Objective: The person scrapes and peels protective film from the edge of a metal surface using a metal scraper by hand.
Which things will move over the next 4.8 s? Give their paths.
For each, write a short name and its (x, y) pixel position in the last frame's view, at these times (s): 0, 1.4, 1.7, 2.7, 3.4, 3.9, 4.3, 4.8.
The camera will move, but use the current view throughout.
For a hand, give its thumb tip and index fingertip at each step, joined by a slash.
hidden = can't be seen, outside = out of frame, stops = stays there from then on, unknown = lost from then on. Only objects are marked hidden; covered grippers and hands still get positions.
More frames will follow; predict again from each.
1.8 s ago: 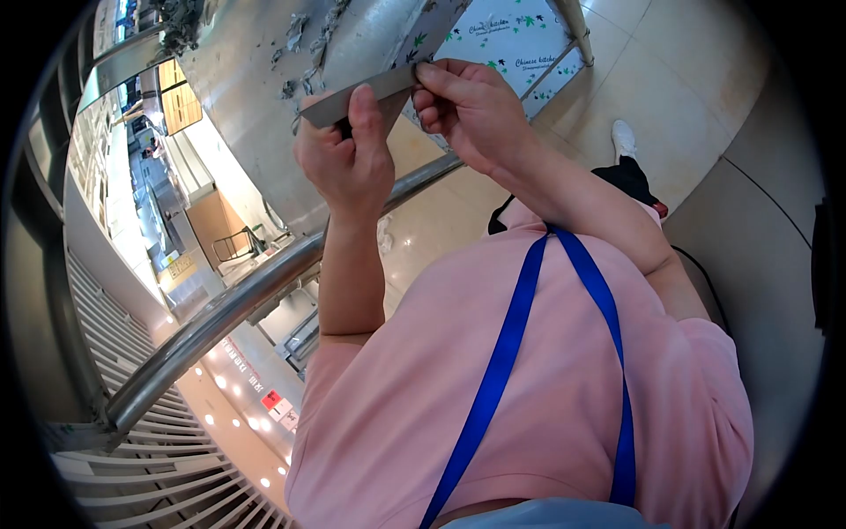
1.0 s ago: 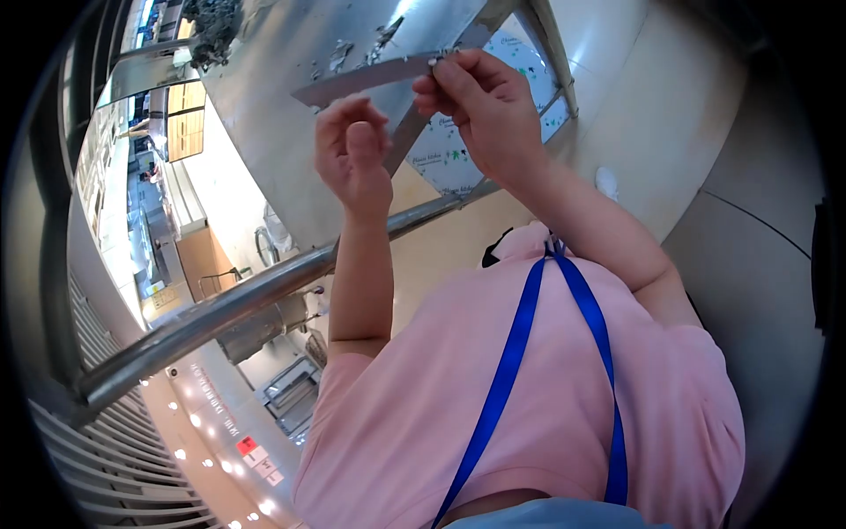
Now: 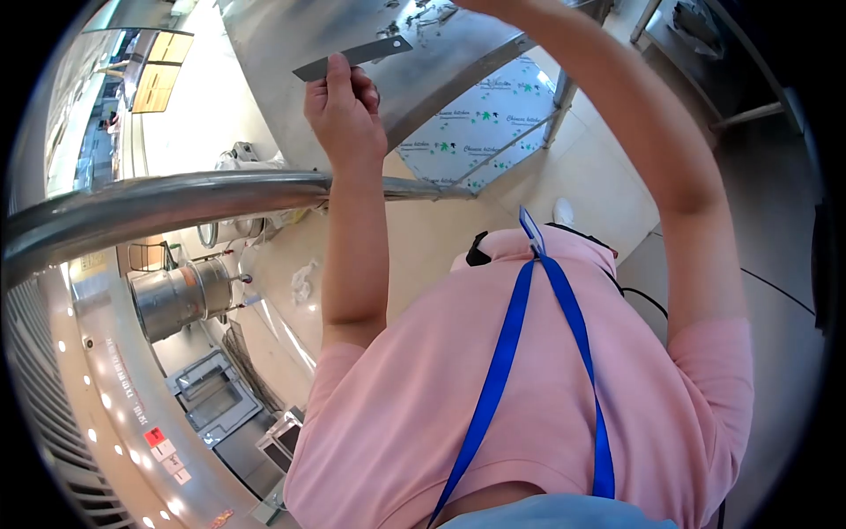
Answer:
flat metal scraper blade: (353, 57) (529, 9) (535, 8) (527, 5) (521, 7) outside outside outside
left hand: (332, 56)/(345, 71) outside/(536, 8) outside/(539, 4) outside/(529, 3) outside/(524, 10) outside outside outside
right hand: outside (536, 37)/(531, 43) (544, 33)/(540, 39) (550, 27)/(546, 35) (545, 33)/(533, 39) (566, 32)/(566, 31) (545, 30)/(554, 34) (543, 34)/(549, 37)

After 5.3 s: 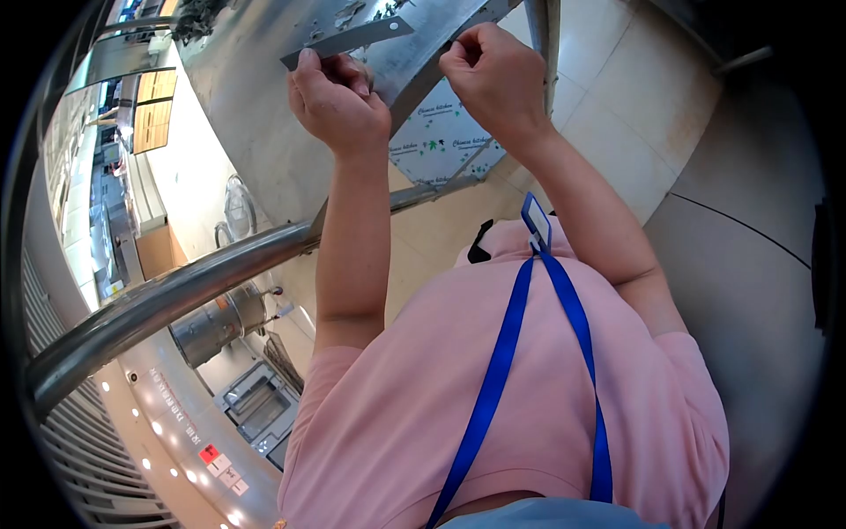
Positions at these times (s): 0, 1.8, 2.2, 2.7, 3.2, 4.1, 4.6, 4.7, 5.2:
flat metal scraper blade: (346, 41) hidden (333, 39) (438, 53) (437, 33) (428, 33) (434, 30) (433, 30) (454, 13)

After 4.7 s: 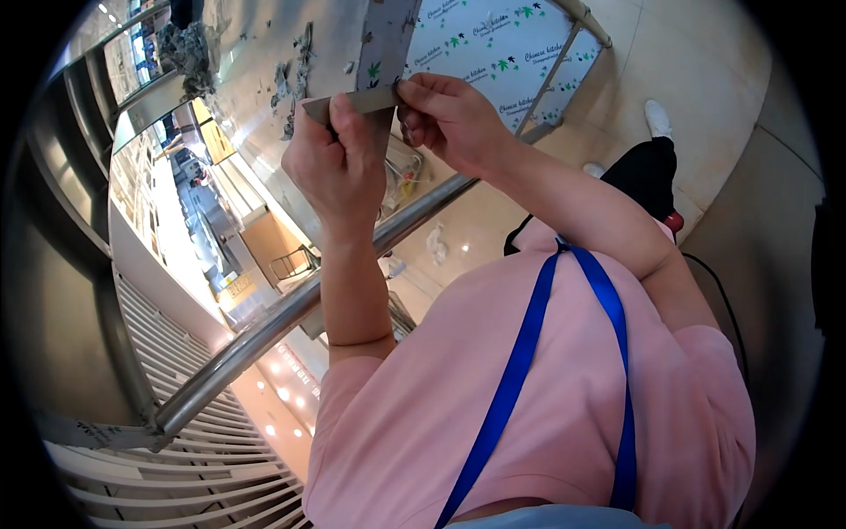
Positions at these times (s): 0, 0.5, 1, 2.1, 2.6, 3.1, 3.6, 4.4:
flat metal scraper blade: (354, 103) (364, 74) (356, 104) (357, 107) (358, 109) (357, 109) (354, 113) (364, 100)
left hand: (338, 96)/(348, 120) (348, 79)/(354, 95) (338, 102)/(348, 121) (335, 107)/(348, 130) (341, 109)/(350, 131) (336, 117)/(349, 126) (339, 114)/(346, 137) (338, 120)/(359, 125)
right hand: (404, 83)/(403, 103) (419, 36)/(421, 56) (408, 89)/(408, 109) (406, 80)/(409, 104) (405, 73)/(405, 93) (400, 69)/(408, 84) (398, 78)/(408, 97) (401, 66)/(410, 73)

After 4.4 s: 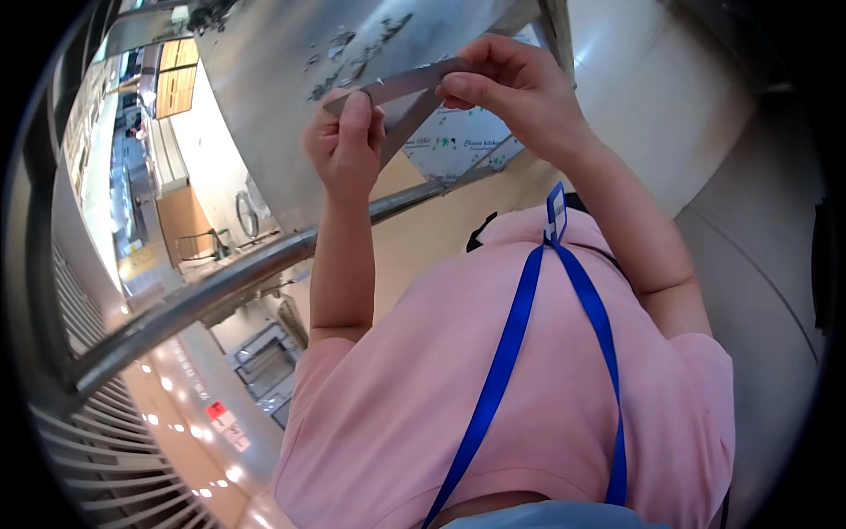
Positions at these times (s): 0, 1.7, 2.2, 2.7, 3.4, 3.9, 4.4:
flat metal scraper blade: (394, 86) (267, 170) (267, 165) (279, 167) (311, 154) (305, 152) (320, 172)
left hand: (355, 95)/(371, 109) (254, 183)/(270, 194) (252, 184)/(269, 192) (259, 183)/(277, 198) (281, 170)/(291, 180) (276, 168)/(284, 180) (294, 177)/(301, 190)
right hand: (454, 70)/(449, 80) (268, 124)/(271, 117) (328, 61)/(337, 41) (304, 60)/(314, 47) (443, 79)/(450, 80) (367, 62)/(379, 50) (357, 89)/(353, 76)

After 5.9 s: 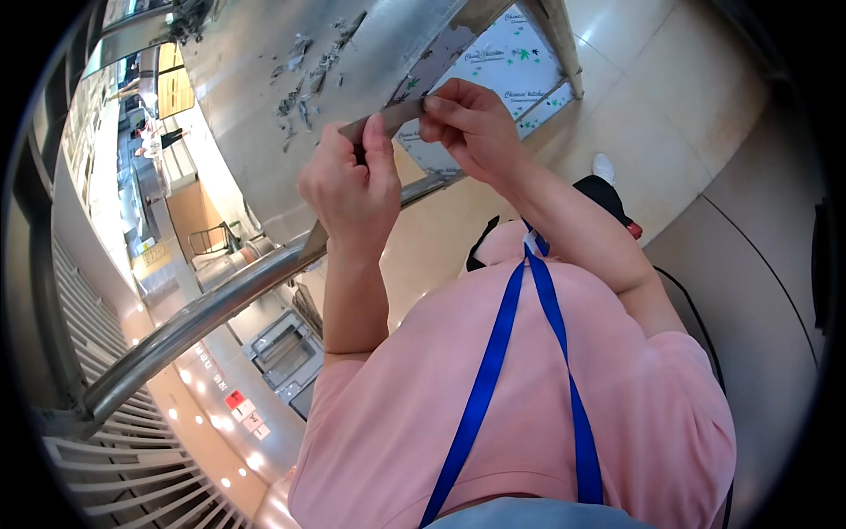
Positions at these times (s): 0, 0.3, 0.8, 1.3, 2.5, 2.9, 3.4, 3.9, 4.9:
flat metal scraper blade: (387, 119) (385, 122) (382, 122) (382, 120) (381, 124) (391, 122) (386, 122) (376, 122) (300, 157)
left hand: (379, 116)/(373, 135) (373, 120)/(370, 138) (373, 119)/(370, 139) (371, 119)/(368, 140) (365, 124)/(368, 142) (380, 124)/(377, 138) (374, 122)/(376, 133) (364, 125)/(363, 140) (265, 180)/(278, 189)
right hand: (433, 98)/(432, 105) (430, 98)/(433, 103) (432, 96)/(435, 95) (431, 90)/(435, 93) (432, 106)/(421, 121) (441, 98)/(434, 117) (438, 89)/(434, 109) (428, 88)/(427, 107) (418, 102)/(420, 106)

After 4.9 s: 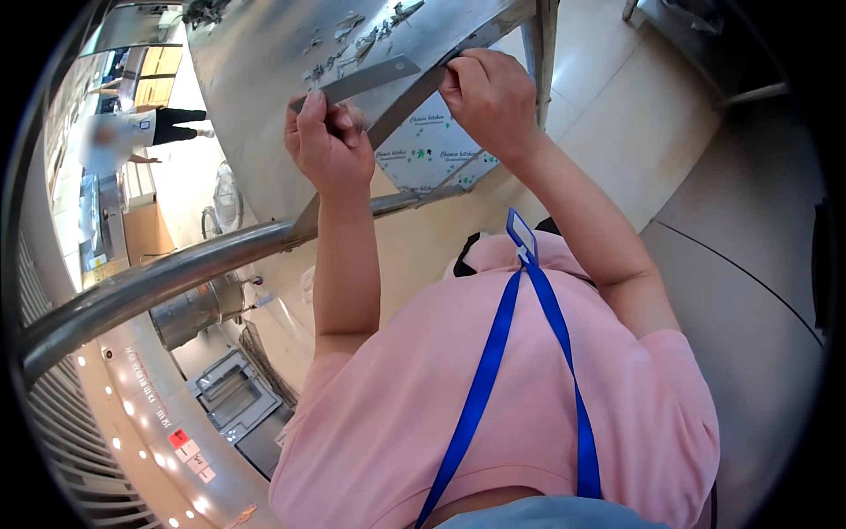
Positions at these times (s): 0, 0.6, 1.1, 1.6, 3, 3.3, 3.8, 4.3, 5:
flat metal scraper blade: (356, 82) (343, 80) (326, 96) (329, 90) (309, 106) (332, 102) (432, 74) (420, 51) (418, 54)
left hand: (312, 97)/(321, 108) (301, 93)/(310, 114) (288, 112)/(297, 130) (289, 108)/(300, 123) (276, 129)/(293, 140) (307, 113)/(316, 129) (416, 63)/(408, 85) (431, 41)/(415, 60) (436, 43)/(421, 53)
right hand: (455, 69)/(459, 69) (458, 70)/(464, 66) (458, 76)/(464, 73) (455, 75)/(463, 63) (309, 22)/(301, 12) (434, 34)/(431, 63) (479, 77)/(469, 87) (456, 62)/(449, 74) (456, 62)/(449, 77)

